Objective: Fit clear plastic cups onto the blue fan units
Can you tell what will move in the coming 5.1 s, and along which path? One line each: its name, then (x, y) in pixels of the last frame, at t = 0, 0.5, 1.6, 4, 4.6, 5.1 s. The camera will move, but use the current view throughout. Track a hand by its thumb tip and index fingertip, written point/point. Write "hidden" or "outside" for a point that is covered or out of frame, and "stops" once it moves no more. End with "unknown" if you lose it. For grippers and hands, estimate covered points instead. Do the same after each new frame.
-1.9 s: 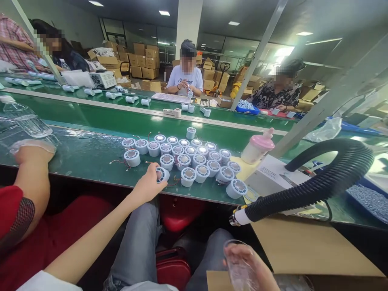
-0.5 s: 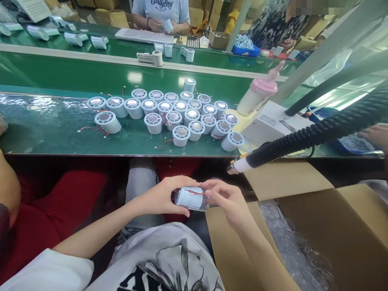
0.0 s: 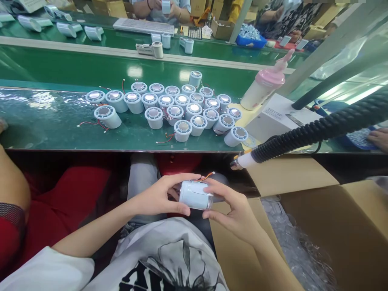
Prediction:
blue fan unit: (194, 195) (196, 199) (204, 189) hidden (243, 72) (243, 72)
blue fan unit: (182, 130) (182, 130) (182, 130) (182, 130) (194, 124) (190, 178)
clear plastic cup: (201, 196) (202, 199) (209, 192) hidden (246, 74) (246, 74)
left hand: (192, 214)/(201, 178) (188, 220)/(204, 181) (197, 204)/(207, 168) unknown
right hand: (204, 215)/(203, 191) (207, 215)/(207, 187) (215, 177)/(200, 190) (288, 191)/(289, 191) unknown

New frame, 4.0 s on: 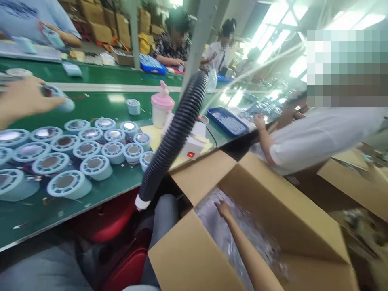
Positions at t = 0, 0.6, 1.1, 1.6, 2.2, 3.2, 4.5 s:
blue fan unit: (70, 185) (89, 179) (84, 274) outside (96, 271) outside outside
clear plastic cup: hidden hidden outside (92, 289) outside outside outside

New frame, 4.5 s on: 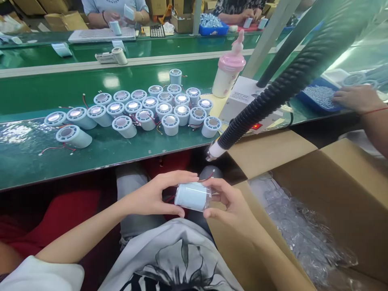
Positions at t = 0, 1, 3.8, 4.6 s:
blue fan unit: (191, 196) (185, 205) (195, 67) (195, 67)
blue fan unit: (170, 124) (170, 124) (163, 165) (174, 186)
clear plastic cup: (197, 197) (191, 206) (195, 71) (195, 71)
clear plastic cup: hidden hidden (224, 197) (185, 188)
left hand: (182, 219)/(198, 180) (179, 226)/(196, 189) (156, 156)/(159, 152) (178, 195)/(181, 176)
right hand: (203, 213)/(203, 186) (204, 180)/(199, 220) (230, 208)/(218, 189) (184, 192)/(184, 200)

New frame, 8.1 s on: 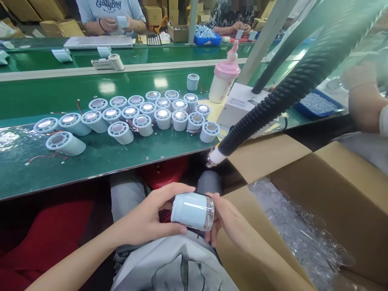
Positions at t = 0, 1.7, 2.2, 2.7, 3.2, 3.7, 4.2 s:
blue fan unit: (190, 210) (204, 74) (204, 74) (204, 74) hidden hidden hidden
blue fan unit: (142, 124) (142, 124) (137, 124) (158, 165) (158, 189) (168, 209) (176, 200)
clear plastic cup: (198, 212) (204, 76) (204, 76) (204, 76) hidden hidden hidden
clear plastic cup: hidden hidden hidden hidden (187, 197) (192, 203) (188, 203)
left hand: (187, 231)/(195, 192) (167, 72)/(158, 74) (148, 123)/(133, 120) (164, 171)/(156, 154) (155, 172)/(165, 174) (173, 190)/(177, 200) (182, 207)/(184, 191)

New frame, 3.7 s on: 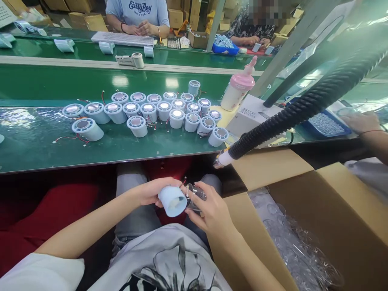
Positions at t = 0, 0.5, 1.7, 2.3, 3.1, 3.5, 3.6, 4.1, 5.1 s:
blue fan unit: (173, 200) (181, 193) (188, 202) (189, 203) (190, 205) (192, 202) (196, 194) (204, 177) (198, 205)
clear plastic cup: (195, 198) (192, 197) (193, 203) (194, 204) (195, 206) (197, 204) (201, 197) (208, 179) (202, 206)
left hand: (181, 183)/(182, 193) (187, 199)/(190, 185) (183, 222)/(196, 184) (181, 224)/(195, 184) (180, 226)/(196, 187) (183, 222)/(197, 180) (189, 213)/(202, 171) (200, 190)/(211, 164) (187, 223)/(203, 186)
right hand: (190, 206)/(183, 188) (190, 200)/(191, 205) (198, 221)/(199, 194) (202, 210)/(199, 192) (205, 187)/(191, 202) (204, 185)/(190, 198) (209, 182)/(194, 193) (216, 169)/(201, 178) (206, 221)/(206, 193)

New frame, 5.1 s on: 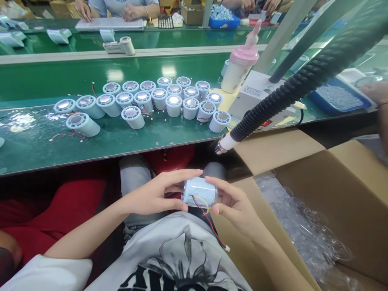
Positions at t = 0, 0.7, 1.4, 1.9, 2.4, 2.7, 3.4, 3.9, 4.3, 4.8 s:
blue fan unit: (133, 117) (133, 117) (133, 117) (139, 148) (176, 184) (185, 176) (186, 181) (194, 172) (213, 158) (194, 178)
clear plastic cup: hidden hidden hidden (238, 183) (195, 174) (196, 178) (193, 182) (200, 175) (217, 161) (201, 179)
right hand: (208, 208)/(207, 180) (289, 160)/(282, 166) unknown

